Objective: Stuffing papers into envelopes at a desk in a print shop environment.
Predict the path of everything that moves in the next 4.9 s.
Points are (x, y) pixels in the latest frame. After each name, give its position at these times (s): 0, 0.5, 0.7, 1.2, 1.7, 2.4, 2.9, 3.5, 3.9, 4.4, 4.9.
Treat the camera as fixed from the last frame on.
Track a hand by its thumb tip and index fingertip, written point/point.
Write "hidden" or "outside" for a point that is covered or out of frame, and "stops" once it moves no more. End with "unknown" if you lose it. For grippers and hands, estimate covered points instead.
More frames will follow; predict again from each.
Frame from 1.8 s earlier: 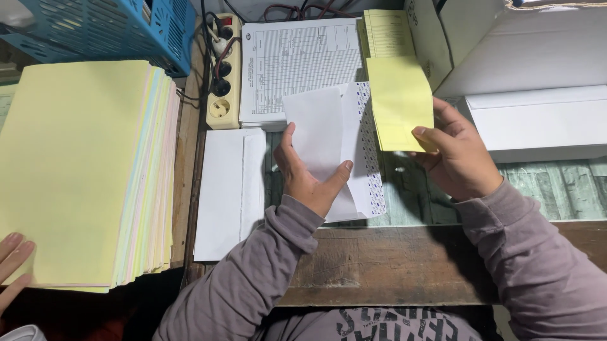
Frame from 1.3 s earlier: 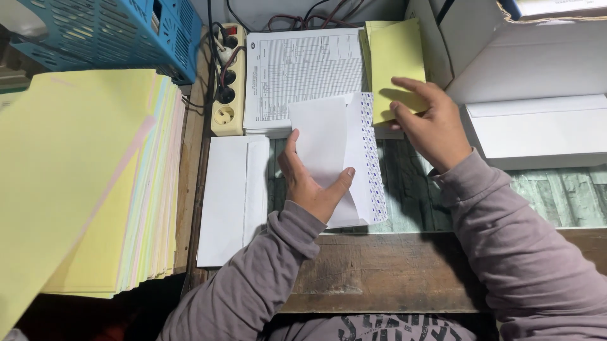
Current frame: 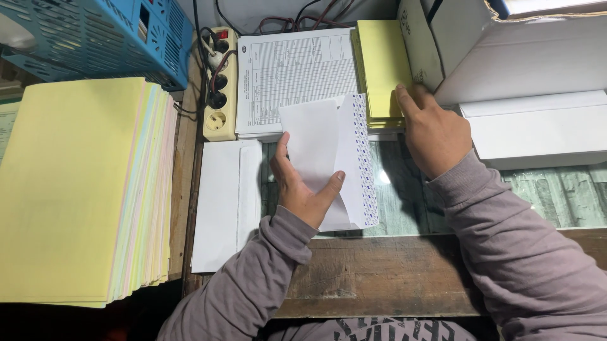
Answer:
white envelope: (329, 161) (312, 147) (314, 150) (321, 151) (312, 150) (252, 158) (231, 199) (229, 206) stops
white envelope: (539, 124) (539, 124) (539, 124) (539, 124) (539, 124) (539, 124) (539, 124) (539, 124) (539, 124) (539, 124) (556, 136)
left hand: (343, 174)/(286, 132) (327, 164)/(262, 130) (329, 166)/(266, 131) (346, 173)/(278, 139) (347, 175)/(304, 153) (296, 194)/(246, 161) (263, 213)/(218, 184) (366, 224)/(357, 215) (365, 220)/(352, 221) stops
right hand: (413, 114)/(399, 91) (377, 125)/(361, 110) (378, 127)/(370, 111) (365, 135)/(354, 127) (343, 173)/(320, 156) (399, 215)/(367, 161) (392, 229)/(365, 200) (417, 188)/(404, 178) (503, 140)/(507, 136) (497, 144)/(502, 124) (504, 134)/(506, 113)

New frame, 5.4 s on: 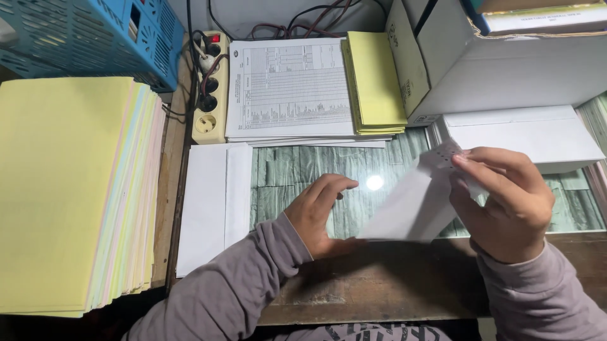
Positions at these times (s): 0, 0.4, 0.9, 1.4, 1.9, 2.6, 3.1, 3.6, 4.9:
white envelope: hidden (387, 191) (349, 210) (367, 196) (359, 197) (374, 196) (360, 197) (340, 188) (318, 181)
folded yellow paper: hidden hidden hidden hidden (356, 206) (363, 199) (367, 194) (357, 178) (391, 177)
left hand: (365, 246)/(356, 185) (322, 195)/(334, 160) (377, 223)/(310, 136) (369, 221)/(314, 145) (362, 216)/(305, 143) (372, 220)/(319, 146) (363, 208)/(301, 138) (354, 195)/(288, 137) (340, 181)/(286, 139)
right hand: (458, 169)/(461, 158) (405, 202)/(415, 147) (379, 235)/(363, 224) (373, 210)/(367, 200) (371, 203)/(367, 177) (362, 204)/(360, 200) (365, 204)/(371, 204) (365, 194)/(364, 174) (389, 199)/(387, 161)

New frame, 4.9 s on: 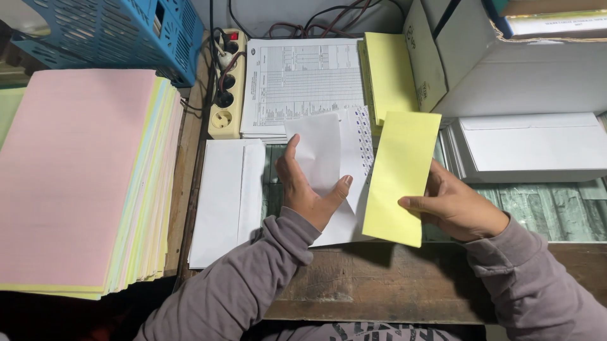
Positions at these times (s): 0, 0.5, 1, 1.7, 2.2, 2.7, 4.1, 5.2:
white envelope: (330, 175) (338, 176) (339, 178) (340, 178) (340, 178) (340, 179) (292, 175) (242, 195)
folded yellow paper: (401, 178) (398, 109) (393, 87) (395, 87) (392, 87) (391, 79) stops
left hand: (349, 180)/(297, 136) (349, 179)/(298, 136) (349, 181)/(301, 137) (351, 181)/(303, 137) (350, 181)/(303, 137) (350, 182)/(304, 138) (323, 217)/(286, 158) (285, 215)/(220, 169)
right hand: (398, 200)/(397, 162) (413, 158)/(411, 144) (406, 143)/(396, 141) (410, 147)/(390, 148) (413, 152)/(397, 140) (413, 143)/(400, 120) (382, 239)/(347, 206) (371, 231)/(342, 207)

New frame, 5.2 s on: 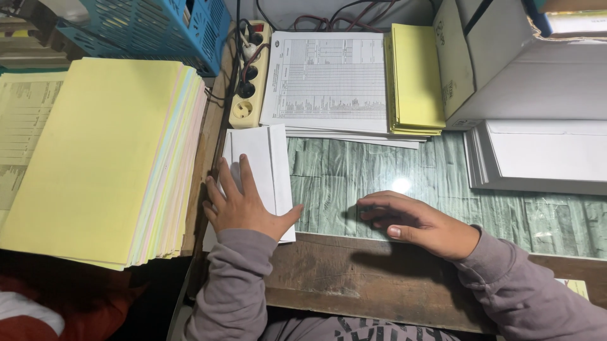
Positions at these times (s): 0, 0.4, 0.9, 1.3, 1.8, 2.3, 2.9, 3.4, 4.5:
white envelope: (261, 184) (248, 189) stops
white envelope: (551, 150) (551, 150) (551, 150) (551, 150) (588, 143) (545, 131) (408, 196) (395, 189) (389, 179)
folded pink form: hidden hidden hidden hidden hidden hidden hidden (379, 217) (388, 203)
left hand: (302, 207)/(241, 157) (271, 216)/(227, 167) (294, 197)/(240, 150) (378, 248)/(401, 195) (391, 250)/(407, 207) (402, 249)/(383, 164) (396, 246)/(377, 157) (384, 227)/(356, 149) (385, 228)/(327, 145)
right hand: (387, 229)/(359, 203) (386, 229)/(362, 203) (511, 156)/(527, 136) (523, 160)/(539, 141) (540, 150)/(555, 122) (534, 183)/(585, 156) (411, 247)/(413, 211) (404, 240)/(396, 221) (403, 216)/(404, 194)

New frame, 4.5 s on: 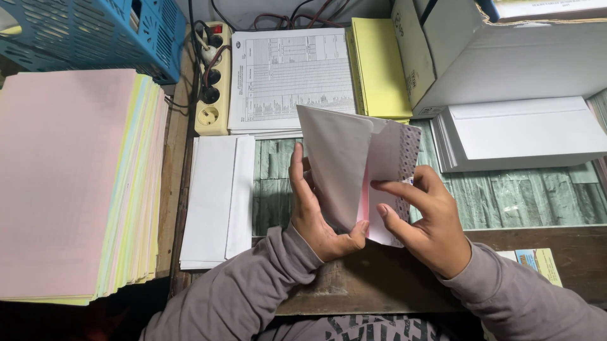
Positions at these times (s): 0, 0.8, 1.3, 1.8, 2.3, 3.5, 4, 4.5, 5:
white envelope: (358, 173) (357, 172) (313, 149) (316, 150) (321, 151) (324, 152) (327, 160) (270, 166) (220, 200)
folded pink form: (364, 197) (389, 177) (393, 162) (388, 98) (387, 85) (380, 66) stops
left hand: (364, 222)/(297, 145) (372, 215)/(320, 151) (332, 174)/(273, 131) (334, 171)/(275, 131) (337, 174)/(280, 131) (340, 174)/(284, 129) (362, 202)/(308, 141) (295, 205)/(250, 141) (244, 221)/(215, 182)
right hand: (381, 207)/(379, 185) (384, 195)/(388, 197) (392, 178)/(390, 148) (400, 144)/(396, 136) (401, 128)/(393, 131) (395, 134)/(381, 121) (374, 189)/(343, 180) (376, 217)/(342, 185) (371, 206)/(341, 186)

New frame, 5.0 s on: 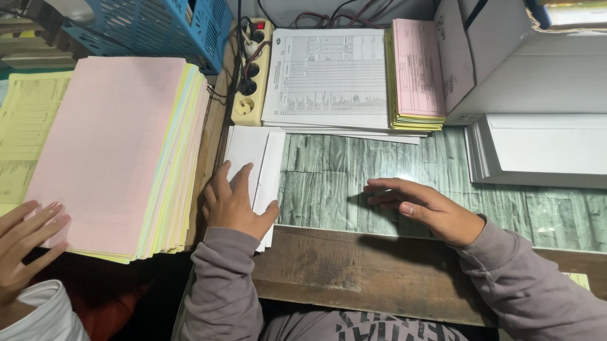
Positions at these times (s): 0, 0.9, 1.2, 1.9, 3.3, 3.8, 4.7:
white envelope: (550, 143) (550, 143) (550, 143) (500, 160) (394, 183) (397, 174) (380, 168)
folded pink form: hidden hidden hidden hidden (393, 187) (398, 180) (406, 170)
left hand: (272, 207)/(249, 166) (389, 221)/(413, 186) (398, 225)/(410, 180) (397, 219)/(401, 180) (406, 212)/(340, 125) (405, 218)/(361, 140) (396, 193)/(344, 128)
right hand: (399, 204)/(371, 183) (525, 151)/(533, 143) (518, 152)/(529, 130) (526, 160)/(532, 152) (428, 219)/(418, 203) (408, 196)/(408, 189) (407, 191)/(410, 196)

